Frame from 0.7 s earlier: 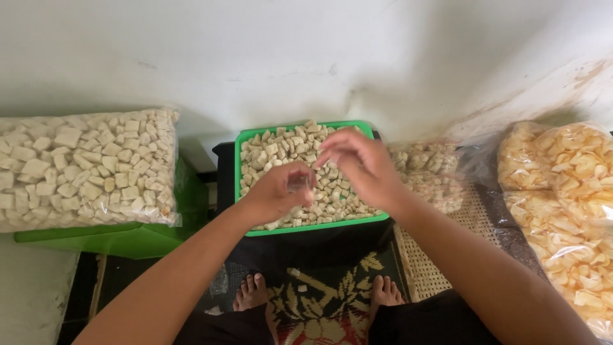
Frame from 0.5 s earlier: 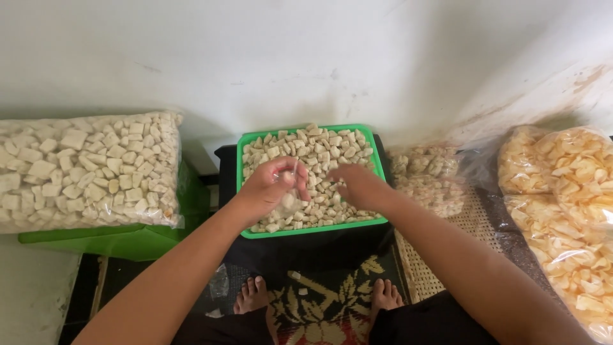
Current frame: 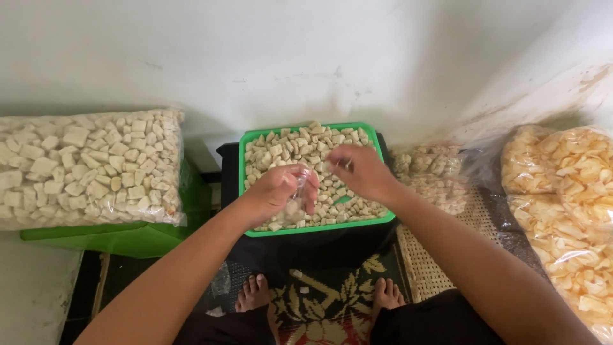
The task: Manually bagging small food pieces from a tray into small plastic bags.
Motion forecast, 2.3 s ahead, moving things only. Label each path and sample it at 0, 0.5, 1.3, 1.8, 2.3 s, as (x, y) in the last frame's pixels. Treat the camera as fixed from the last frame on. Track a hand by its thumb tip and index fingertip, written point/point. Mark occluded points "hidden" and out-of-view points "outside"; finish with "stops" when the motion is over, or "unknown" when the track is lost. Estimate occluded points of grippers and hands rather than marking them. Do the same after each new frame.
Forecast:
left hand: (291, 171)/(317, 185) (313, 177)/(327, 198) (301, 149)/(327, 181) (296, 145)/(326, 183) (305, 155)/(327, 187)
right hand: (333, 169)/(331, 161) (313, 181)/(309, 193) (306, 189)/(314, 184) (306, 188)/(303, 193) (314, 179)/(305, 163)

